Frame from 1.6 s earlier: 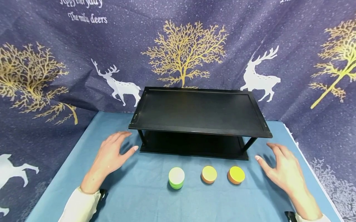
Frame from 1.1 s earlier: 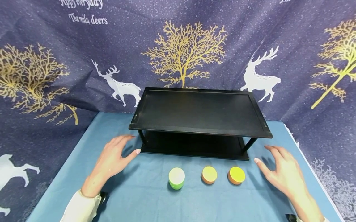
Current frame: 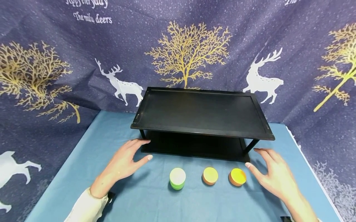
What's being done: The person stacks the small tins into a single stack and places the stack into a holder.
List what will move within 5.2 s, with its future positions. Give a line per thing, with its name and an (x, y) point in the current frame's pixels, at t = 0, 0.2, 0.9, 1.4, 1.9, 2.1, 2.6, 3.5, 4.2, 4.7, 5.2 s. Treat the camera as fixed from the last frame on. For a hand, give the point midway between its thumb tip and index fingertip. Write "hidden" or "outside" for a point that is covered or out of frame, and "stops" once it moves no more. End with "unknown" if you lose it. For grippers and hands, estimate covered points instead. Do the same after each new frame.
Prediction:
left hand: (150, 149) (152, 151) (158, 157) (162, 163) (169, 169) (171, 172) (175, 176) (177, 180) (177, 182) stops
right hand: (252, 159) (249, 160) (245, 163) (242, 165) (238, 168) (238, 169) (235, 172) (234, 178) stops

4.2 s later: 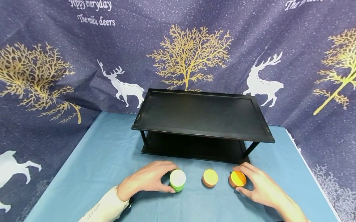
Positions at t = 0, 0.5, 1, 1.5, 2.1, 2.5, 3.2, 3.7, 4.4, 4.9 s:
small round orange tin: (238, 179) (238, 179) (238, 179) (238, 176) (237, 175) (235, 174) (232, 172) (230, 172) (228, 171) (225, 171)
right hand: (235, 182) (235, 182) (236, 180) (234, 179) (233, 177) (231, 176) (228, 175) (226, 174) (224, 174) (222, 173)

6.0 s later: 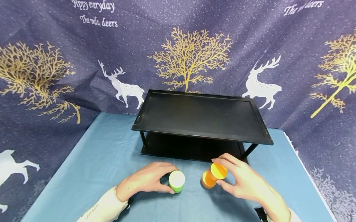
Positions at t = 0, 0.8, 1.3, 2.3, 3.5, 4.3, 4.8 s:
small round orange tin: (218, 171) (214, 172) (211, 172) (205, 172) (199, 172) (193, 173) (190, 173)
right hand: (214, 173) (210, 173) (208, 173) (201, 174) (195, 174) (189, 174) (185, 176)

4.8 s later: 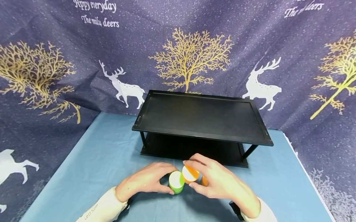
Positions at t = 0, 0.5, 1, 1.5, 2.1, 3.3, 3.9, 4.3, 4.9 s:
small round orange tin: (190, 174) (187, 175) (185, 175) (183, 176) (180, 177) (178, 177) stops
right hand: (185, 176) (183, 177) (181, 178) (179, 178) (176, 179) (174, 180) stops

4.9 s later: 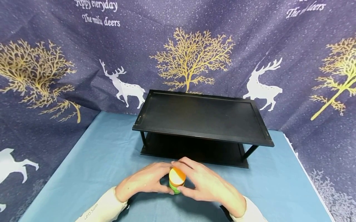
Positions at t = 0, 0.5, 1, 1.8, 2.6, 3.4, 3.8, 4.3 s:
right hand: (174, 178) (176, 178) (180, 177) (188, 178) (194, 179) (201, 179) (204, 180) (206, 181)

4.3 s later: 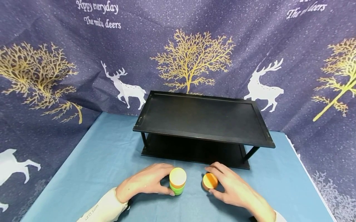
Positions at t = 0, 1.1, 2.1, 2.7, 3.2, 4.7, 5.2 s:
small round orange tin: (210, 181) (210, 181) (210, 179) (210, 178) (210, 176) (209, 173) (208, 171)

